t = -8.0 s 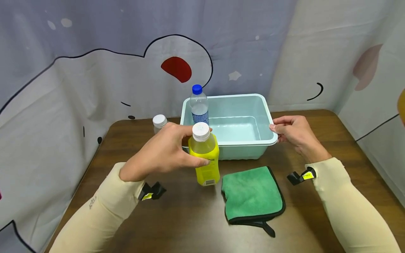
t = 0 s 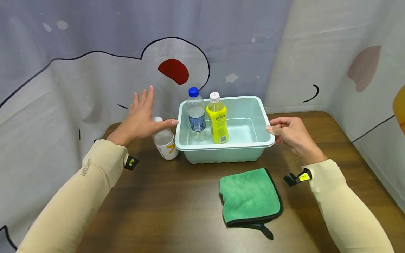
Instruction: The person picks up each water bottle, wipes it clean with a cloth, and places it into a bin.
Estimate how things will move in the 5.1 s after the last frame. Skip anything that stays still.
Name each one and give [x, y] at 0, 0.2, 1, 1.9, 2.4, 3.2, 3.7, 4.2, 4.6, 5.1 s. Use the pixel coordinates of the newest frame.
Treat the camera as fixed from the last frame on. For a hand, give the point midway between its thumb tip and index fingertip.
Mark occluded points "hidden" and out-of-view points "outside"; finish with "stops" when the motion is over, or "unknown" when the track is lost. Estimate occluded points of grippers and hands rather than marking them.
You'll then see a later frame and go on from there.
clear bottle with white cap and white label: [165, 140] [165, 140] [164, 139] [158, 144] [160, 153] [171, 161] [178, 168] [191, 171] [201, 173] [208, 174]
left hand: [163, 103] [158, 107] [164, 134] [159, 140] [160, 149] [171, 158] [179, 166] [191, 169] [202, 171] [209, 170]
right hand: [264, 127] [264, 127] [264, 128] [264, 128] [264, 128] [264, 127] [265, 127] [265, 129] [265, 131] [265, 136]

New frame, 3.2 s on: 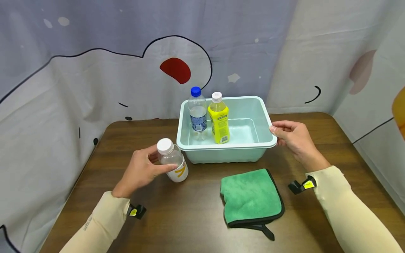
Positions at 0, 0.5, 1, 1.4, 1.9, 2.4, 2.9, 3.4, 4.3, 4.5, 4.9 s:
clear bottle with white cap and white label: [173, 160] [180, 168] [193, 171] [203, 173] [210, 174] [211, 174] [211, 175] [211, 175] [205, 169] stops
green cloth with black trim: [251, 197] [251, 197] [251, 197] [251, 197] [251, 197] [251, 197] [246, 198] [243, 203] [220, 176] [224, 178] [226, 184]
left hand: [173, 157] [180, 165] [193, 169] [203, 170] [211, 170] stops
right hand: [266, 128] [267, 127] [267, 129] [267, 131] [267, 137] [253, 164] [233, 198] [240, 198] [214, 164] [216, 171] [221, 176]

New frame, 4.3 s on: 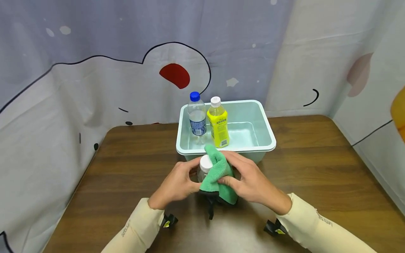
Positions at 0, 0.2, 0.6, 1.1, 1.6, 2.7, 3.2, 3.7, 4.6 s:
clear bottle with white cap and white label: [204, 172] [205, 174] [206, 175] [210, 178] [209, 178] [210, 180] stops
green cloth with black trim: [220, 180] [223, 182] [226, 187] [231, 203] [238, 206] [230, 182] [232, 201] [243, 184] [233, 190]
right hand: [213, 168] [215, 174] [221, 179] [233, 190] [232, 195] [230, 175] [235, 188] [235, 175] [231, 179]

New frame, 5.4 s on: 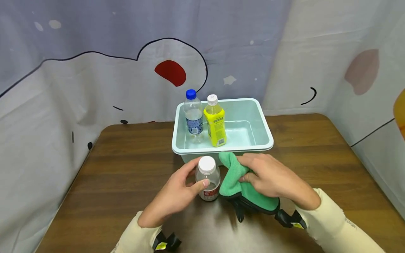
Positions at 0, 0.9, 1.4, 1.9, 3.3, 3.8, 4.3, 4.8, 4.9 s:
clear bottle with white cap and white label: [208, 179] [209, 180] [209, 181] [211, 176] [219, 154] [219, 154] [220, 153] [224, 145] [226, 143]
green cloth with black trim: [242, 186] [240, 203] [244, 193] [250, 193] stops
left hand: [207, 169] [212, 173] [212, 175] [214, 173] [224, 149] [224, 148] [224, 149] [229, 142] [231, 139]
right hand: [231, 178] [240, 189] [233, 187] [232, 188] [234, 187] [244, 172] [264, 133] stops

